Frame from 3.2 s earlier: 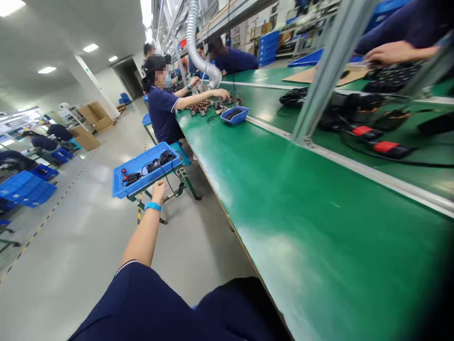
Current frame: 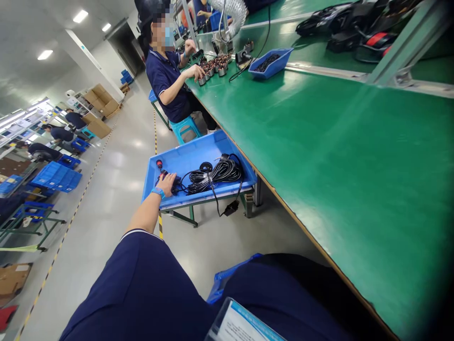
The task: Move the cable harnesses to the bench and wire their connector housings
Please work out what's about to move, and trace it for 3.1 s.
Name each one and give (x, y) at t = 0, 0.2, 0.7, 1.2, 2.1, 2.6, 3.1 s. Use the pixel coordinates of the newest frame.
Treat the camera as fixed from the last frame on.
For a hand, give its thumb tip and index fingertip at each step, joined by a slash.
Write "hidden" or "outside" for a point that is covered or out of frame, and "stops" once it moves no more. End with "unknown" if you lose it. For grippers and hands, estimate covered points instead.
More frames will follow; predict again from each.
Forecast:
bunch of black cable harnesses with red connectors: (209, 177) (210, 177) (200, 168) (215, 171) (112, 74) hidden hidden
left hand: (177, 192)/(179, 181) (183, 193)/(185, 185) (183, 159)/(178, 164) (210, 142)/(194, 149) unknown

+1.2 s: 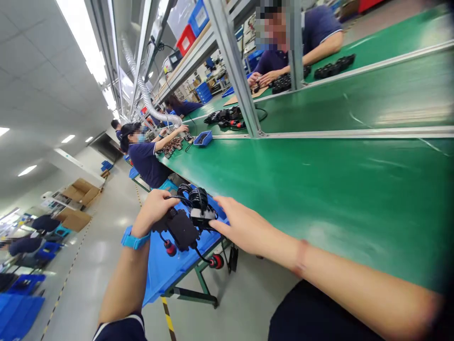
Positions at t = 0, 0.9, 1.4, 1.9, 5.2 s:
bunch of black cable harnesses with red connectors: (188, 218) (109, 177) (65, 109) (203, 157) (278, 172)
right hand: (216, 226)/(214, 209) (266, 279)/(264, 263) (215, 243)/(216, 256) unknown

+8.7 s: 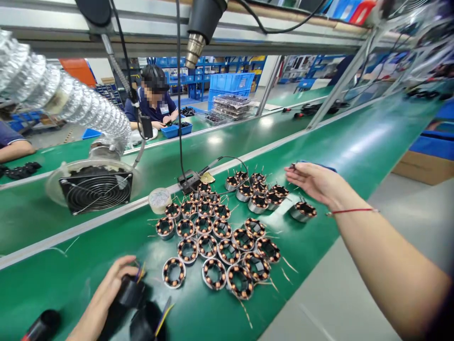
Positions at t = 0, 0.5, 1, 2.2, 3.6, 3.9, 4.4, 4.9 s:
round black connector housing: (131, 290) (113, 314) (110, 316) (111, 314) (108, 323) (109, 322) (92, 321) (113, 314)
left hand: (122, 275)/(135, 264) (117, 291)/(128, 290) (119, 285)/(119, 294) (118, 281)/(114, 290) (119, 292)/(117, 302) (118, 290)/(118, 300) (103, 278)/(107, 280) (116, 286)/(123, 291)
right hand: (293, 164)/(291, 168) (127, 281)/(130, 286) (124, 282)/(126, 284) (121, 286)/(125, 289) (122, 284)/(126, 287) (122, 284)/(125, 289) (107, 291)/(120, 290) (121, 268)/(123, 267)

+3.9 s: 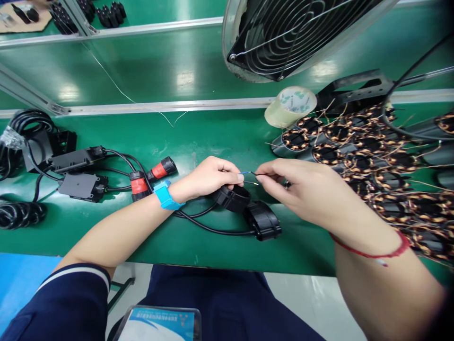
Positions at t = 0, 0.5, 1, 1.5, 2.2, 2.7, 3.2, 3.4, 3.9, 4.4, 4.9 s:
round black connector housing: (233, 197) (231, 190) (234, 192) (232, 193) (231, 194) (230, 198) (229, 198) (229, 199) (229, 199) (227, 201) (223, 209)
left hand: (244, 179)/(240, 186) (246, 160)/(244, 163) (240, 174)/(242, 181) (238, 174)/(237, 183) (231, 178)/(233, 172) (233, 178)/(223, 184) (233, 179)/(223, 185) (233, 180)/(223, 186) (236, 179)/(223, 184) (226, 188)/(223, 191) (231, 196)/(226, 197)
right hand: (264, 176)/(258, 182) (251, 173)/(252, 179) (257, 160)/(252, 161) (249, 166)/(245, 166) (252, 164)/(245, 161) (237, 164)/(230, 166) (238, 162)/(231, 165) (237, 164)/(232, 168) (250, 166)/(245, 158) (233, 175)/(233, 178) (231, 185)/(226, 181)

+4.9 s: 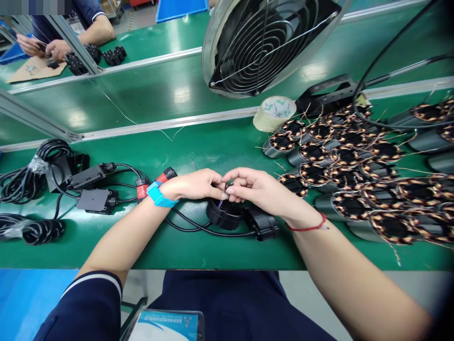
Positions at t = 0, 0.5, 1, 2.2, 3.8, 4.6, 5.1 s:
round black connector housing: (225, 212) (228, 199) (232, 205) (223, 165) stops
round black connector housing: (262, 224) (262, 224) (262, 224) (253, 209) hidden (257, 224) (258, 223)
left hand: (229, 198)/(225, 200) (241, 211)/(229, 176) (243, 235)/(240, 181) (291, 223)/(302, 216) unknown
right hand: (226, 188)/(223, 185) (233, 178)/(233, 182) (243, 182)/(241, 186) outside unknown

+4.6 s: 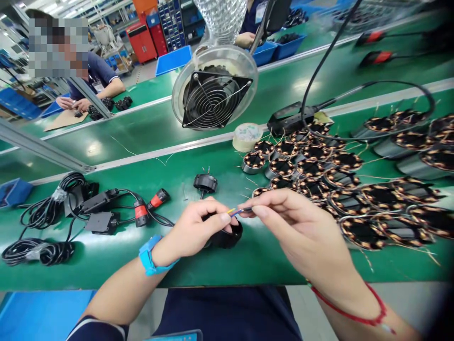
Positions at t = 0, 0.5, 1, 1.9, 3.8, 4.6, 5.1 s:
round black connector housing: (226, 233) (228, 232) (228, 230) (229, 223) (247, 230) (232, 248) (234, 243)
left hand: (233, 214)/(234, 228) (236, 216)/(237, 229) (237, 215)/(236, 232) (236, 218)/(232, 203) (258, 211)/(250, 218) (244, 233)/(245, 240) (243, 244)/(245, 233)
right hand: (254, 204)/(252, 208) (248, 209)/(246, 214) (251, 200)/(255, 207) (251, 222)/(245, 207) (313, 226)/(305, 227) (258, 231)/(253, 234) (255, 229)/(253, 231)

